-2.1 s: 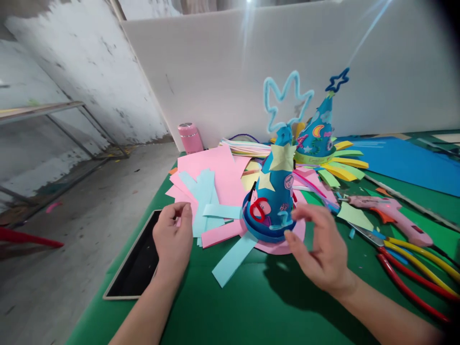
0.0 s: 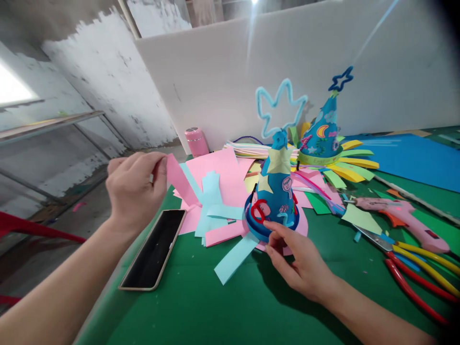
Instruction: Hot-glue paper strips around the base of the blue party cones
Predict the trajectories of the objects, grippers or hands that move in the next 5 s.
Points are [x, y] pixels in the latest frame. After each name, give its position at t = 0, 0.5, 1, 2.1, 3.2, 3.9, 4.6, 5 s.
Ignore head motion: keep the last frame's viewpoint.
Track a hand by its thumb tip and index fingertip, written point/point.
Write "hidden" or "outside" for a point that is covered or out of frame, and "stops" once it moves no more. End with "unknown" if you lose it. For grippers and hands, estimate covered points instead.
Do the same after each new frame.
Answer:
pink paper strip: [181, 182] [209, 203] [250, 234] [260, 256] [266, 278] [269, 283] [270, 283] [266, 280]
right hand: [272, 252]/[263, 227] [269, 294]/[258, 209] [258, 268]/[259, 290] [271, 241]/[271, 277] [261, 253]/[277, 268] [263, 250]/[280, 270] [264, 249]/[283, 269] [266, 253]/[279, 272]

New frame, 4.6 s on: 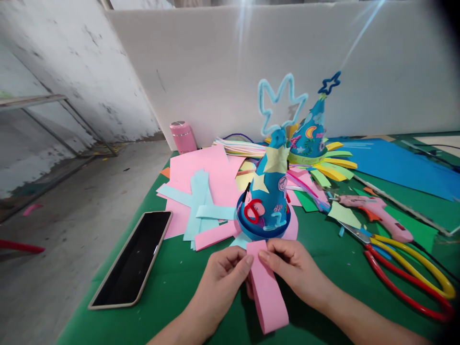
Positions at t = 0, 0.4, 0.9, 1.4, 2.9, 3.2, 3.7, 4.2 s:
pink paper strip: [267, 287] [263, 284] [262, 287] [275, 258] [259, 288] [267, 265] [274, 250] [273, 243]
left hand: [259, 255]/[257, 276] [266, 261]/[265, 269] [273, 270]/[268, 279] [274, 271]/[272, 291] [280, 277]/[273, 279] [277, 274]/[274, 292] [266, 262]/[266, 285] [255, 253]/[257, 285]
right hand: [260, 252]/[278, 270] [262, 255]/[275, 274] [261, 255]/[267, 267] [286, 226]/[290, 240] [264, 249]/[273, 266] [277, 233]/[287, 250] [295, 222]/[299, 239] [308, 223]/[298, 230]

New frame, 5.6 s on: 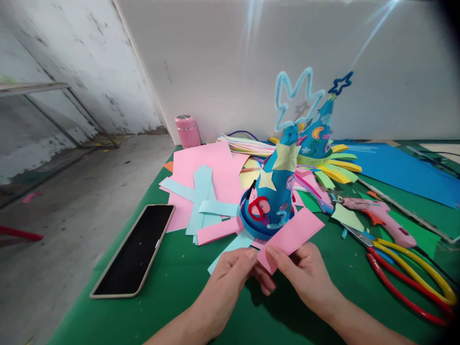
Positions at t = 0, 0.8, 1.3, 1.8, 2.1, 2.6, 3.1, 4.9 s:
pink paper strip: [291, 240] [281, 260] [267, 268] [267, 267] [275, 253] [305, 251] [274, 303] [272, 295]
pink hot glue gun: [377, 212] [377, 212] [377, 212] [377, 212] [377, 212] [377, 212] [377, 212] [400, 207]
left hand: [262, 253]/[273, 279] [287, 286]/[277, 296] [272, 261]/[266, 286] [272, 265]/[266, 283] [282, 274]/[273, 294] [280, 281]/[280, 287] [280, 270]/[268, 289] [275, 270]/[279, 278]
right hand: [269, 249]/[278, 283] [287, 229]/[287, 240] [273, 237]/[279, 251] [276, 234]/[281, 250] [287, 224]/[289, 239] [319, 228]/[322, 242] [279, 265]/[288, 288] [406, 229]/[405, 230]

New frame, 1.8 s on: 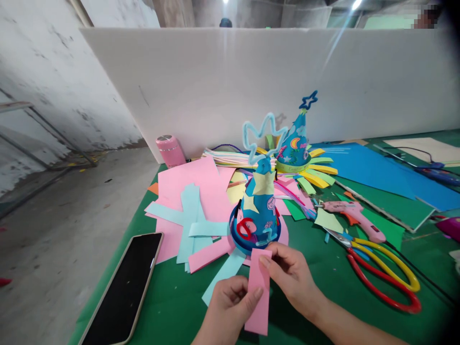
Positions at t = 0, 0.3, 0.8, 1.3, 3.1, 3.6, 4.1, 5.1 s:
pink paper strip: [259, 291] [265, 276] [291, 273] [267, 330] [266, 319] [353, 288] [294, 318] [249, 327]
pink hot glue gun: [352, 212] [352, 212] [352, 212] [352, 212] [371, 210] [386, 206] [388, 223] [299, 283]
left hand: [264, 288]/[260, 306] [273, 298]/[266, 319] [269, 311]/[272, 312] [270, 295]/[262, 316] [266, 293]/[272, 300] [336, 297]/[336, 294] [287, 321]/[291, 326] [249, 293]/[251, 302]
right hand: [264, 258]/[271, 271] [273, 247]/[277, 260] [302, 248]/[305, 260] [270, 288]/[280, 310] [378, 230]/[378, 229] [394, 231]/[392, 227] [384, 252]/[376, 243] [308, 322]/[298, 287]

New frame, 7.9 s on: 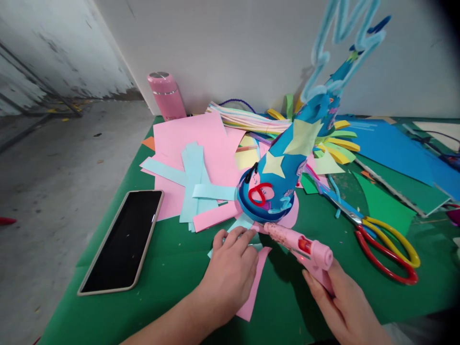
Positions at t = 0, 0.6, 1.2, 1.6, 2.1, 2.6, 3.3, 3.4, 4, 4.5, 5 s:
pink hot glue gun: [306, 249] [302, 247] [310, 249] [312, 249] [320, 250] [347, 238] [386, 210] [385, 211] [378, 217] stops
pale green paper scrap: [326, 164] [326, 164] [326, 164] [326, 164] [326, 164] [326, 164] [326, 164] [326, 164] [326, 164] [326, 164] [342, 171]
right hand: [312, 280]/[303, 255] [307, 277]/[300, 253] [314, 281]/[306, 253] [317, 281]/[309, 256] [320, 281]/[313, 253] [344, 267]/[339, 258] [389, 228]/[388, 216] unknown

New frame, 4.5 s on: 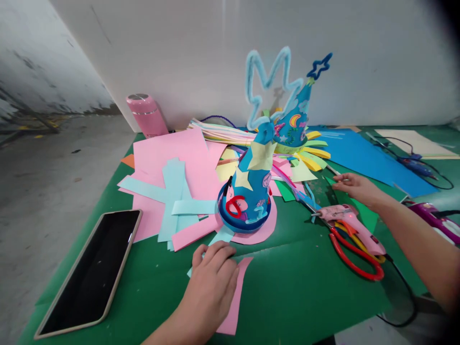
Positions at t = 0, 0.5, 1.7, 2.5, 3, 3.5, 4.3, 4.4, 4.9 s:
pink paper strip: [236, 295] [236, 296] [235, 298] [236, 298] [236, 298] [235, 296] [233, 278] stops
pink hot glue gun: [348, 220] [348, 220] [348, 220] [346, 217] [354, 200] [338, 195] [338, 199] stops
pale green paper scrap: [302, 172] [315, 179] [304, 190] stops
left hand: [234, 266]/[240, 273] [233, 267]/[240, 274] [234, 268]/[240, 276] [235, 267]/[240, 277] [236, 269]/[240, 278] [233, 268]/[239, 277] [230, 252]/[229, 266] [229, 247]/[228, 262] [230, 247]/[230, 257]
right hand: [333, 180]/[333, 181] [330, 175]/[327, 178] [300, 147]/[295, 141] [356, 237]/[356, 222] [360, 215]/[360, 206] [342, 205]/[342, 198] [270, 264]/[270, 262] [260, 264]/[259, 260] [248, 267]/[238, 257]

